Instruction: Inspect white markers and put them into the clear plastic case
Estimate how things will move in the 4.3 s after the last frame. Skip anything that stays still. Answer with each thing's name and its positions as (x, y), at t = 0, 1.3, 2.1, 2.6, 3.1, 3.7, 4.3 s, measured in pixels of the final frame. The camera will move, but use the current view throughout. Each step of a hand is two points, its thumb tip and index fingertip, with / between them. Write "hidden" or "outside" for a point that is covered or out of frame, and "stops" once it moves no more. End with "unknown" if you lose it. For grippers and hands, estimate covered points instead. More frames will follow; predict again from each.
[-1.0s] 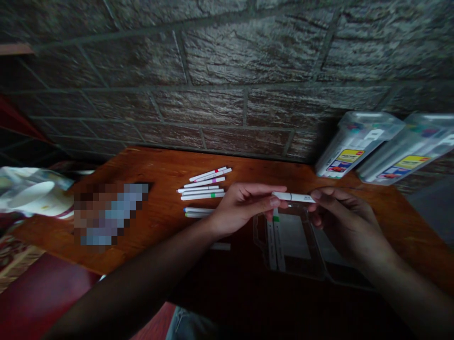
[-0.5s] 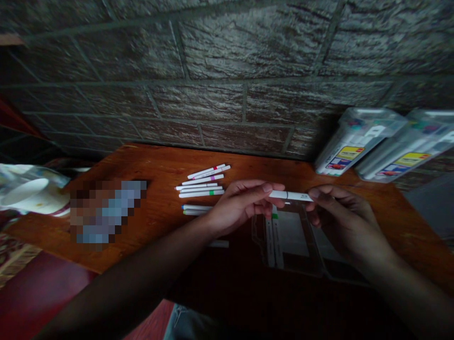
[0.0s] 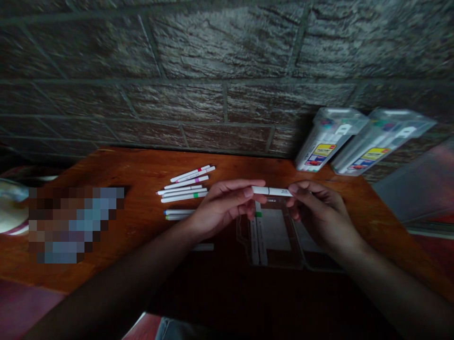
left hand: (255, 192)/(265, 182) (254, 187)/(263, 192) (261, 198)/(265, 188) (255, 187)/(265, 191) (261, 199)/(267, 187) (260, 189)/(263, 189) (264, 204)/(266, 189)

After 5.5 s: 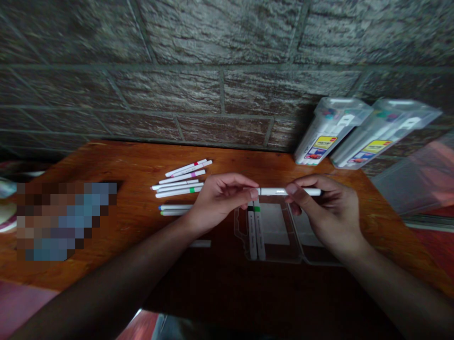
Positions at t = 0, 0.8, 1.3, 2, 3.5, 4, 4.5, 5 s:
white marker with black band: (281, 192) (278, 193) (276, 195) (280, 204) (268, 196) (261, 191) (258, 187) (257, 183)
left hand: (263, 195)/(261, 189) (264, 195)/(261, 194) (265, 202)/(261, 195) (262, 203)/(270, 202) (258, 190)/(257, 192) (248, 182)/(249, 183) (243, 179)/(245, 179) (240, 176)/(242, 175)
right hand: (285, 185)/(288, 191) (277, 192)/(282, 192) (274, 195)/(280, 193) (266, 206)/(273, 205) (269, 199)/(266, 195) (275, 196)/(270, 191) (282, 192)/(274, 186) (287, 196)/(279, 181)

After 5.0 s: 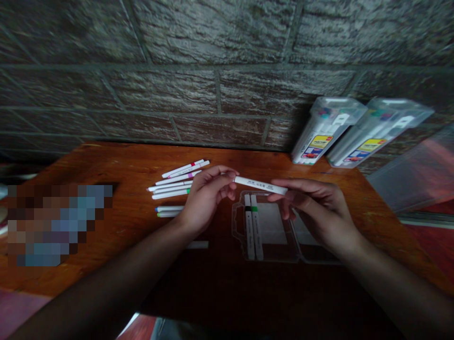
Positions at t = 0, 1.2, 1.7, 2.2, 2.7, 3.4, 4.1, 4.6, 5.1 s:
white marker with black band: (253, 183) (253, 179) (253, 179) (253, 180) (255, 181) (270, 179) (278, 180) stops
left hand: (237, 176)/(238, 175) (234, 170)/(239, 170) (233, 170)/(239, 170) (234, 170)/(239, 170) (234, 170)/(240, 170) (250, 180)/(252, 174) (251, 186)/(265, 176) (254, 189)/(265, 177) (253, 186)/(257, 179)
right hand: (283, 195)/(275, 181) (286, 189)/(276, 174) (279, 195)/(276, 175) (274, 197)/(275, 176) (287, 185)/(277, 179) (288, 177)/(286, 176) (296, 170)/(295, 173) (296, 171)/(294, 174) (294, 176)/(293, 178)

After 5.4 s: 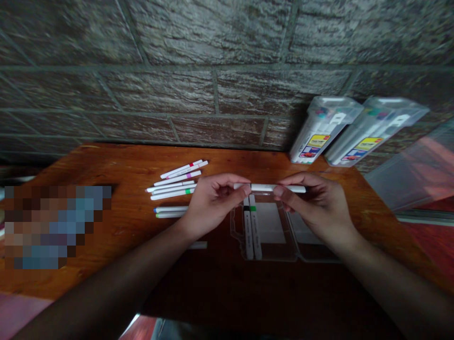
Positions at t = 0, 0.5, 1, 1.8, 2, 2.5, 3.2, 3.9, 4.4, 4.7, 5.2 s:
white marker with black band: (270, 188) (274, 200) (272, 198) (258, 182) (253, 179) (252, 180) (253, 179) (255, 179) (265, 177) (273, 180) (278, 182)
left hand: (254, 191)/(254, 187) (258, 203)/(261, 200) (258, 198)/(260, 196) (238, 175)/(242, 175) (233, 171)/(236, 172) (231, 170)/(233, 171) (227, 169)/(235, 170) (227, 170)/(237, 170) (237, 173)/(246, 171) (250, 184)/(256, 177) (251, 192)/(260, 178)
right hand: (272, 190)/(277, 188) (264, 204)/(273, 205) (263, 200)/(268, 202) (275, 187)/(268, 179) (279, 185)/(270, 178) (283, 186)/(271, 177) (288, 183)/(273, 175) (289, 184)/(276, 174) (291, 172)/(282, 172) (293, 170)/(286, 170) (293, 169)/(288, 171)

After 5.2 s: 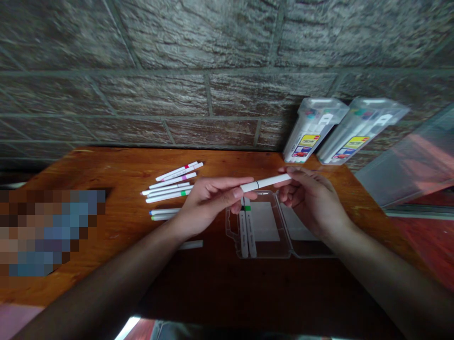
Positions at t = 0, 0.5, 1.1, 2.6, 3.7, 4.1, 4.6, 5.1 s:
white marker with black band: (270, 181) (270, 182) (268, 178) (268, 179) (269, 181) (265, 181) (261, 183) (262, 193)
left hand: (244, 191)/(253, 178) (245, 192)/(255, 181) (240, 181)/(248, 176) (246, 192)/(249, 177) (245, 190)/(250, 180) (242, 184)/(245, 178) (244, 186)/(242, 185) (250, 193)/(247, 191)
right hand: (284, 169)/(280, 170) (285, 168)/(280, 172) (285, 168)/(283, 172) (288, 167)/(285, 171) (284, 169)/(281, 171) (286, 169)/(284, 176) (281, 174)/(280, 183) (260, 194)/(264, 194)

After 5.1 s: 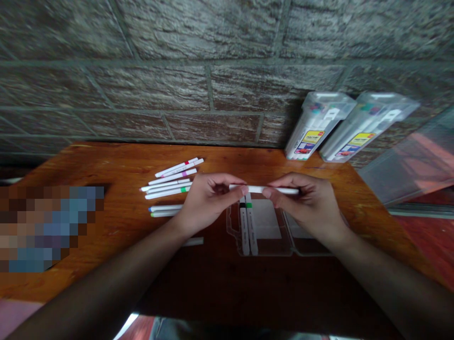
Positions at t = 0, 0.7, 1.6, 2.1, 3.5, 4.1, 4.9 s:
white marker with black band: (265, 190) (268, 197) (249, 181) (247, 181) (256, 177) (267, 175) (270, 178)
left hand: (252, 190)/(249, 187) (255, 197)/(258, 195) (231, 170)/(234, 171) (228, 169)/(233, 170) (238, 171)/(239, 175) (238, 177)/(250, 167) (246, 184)/(255, 174)
right hand: (262, 191)/(267, 191) (257, 200)/(263, 200) (267, 190)/(261, 180) (273, 191)/(263, 179) (276, 180)/(271, 173) (283, 169)/(281, 169) (283, 171)/(283, 171)

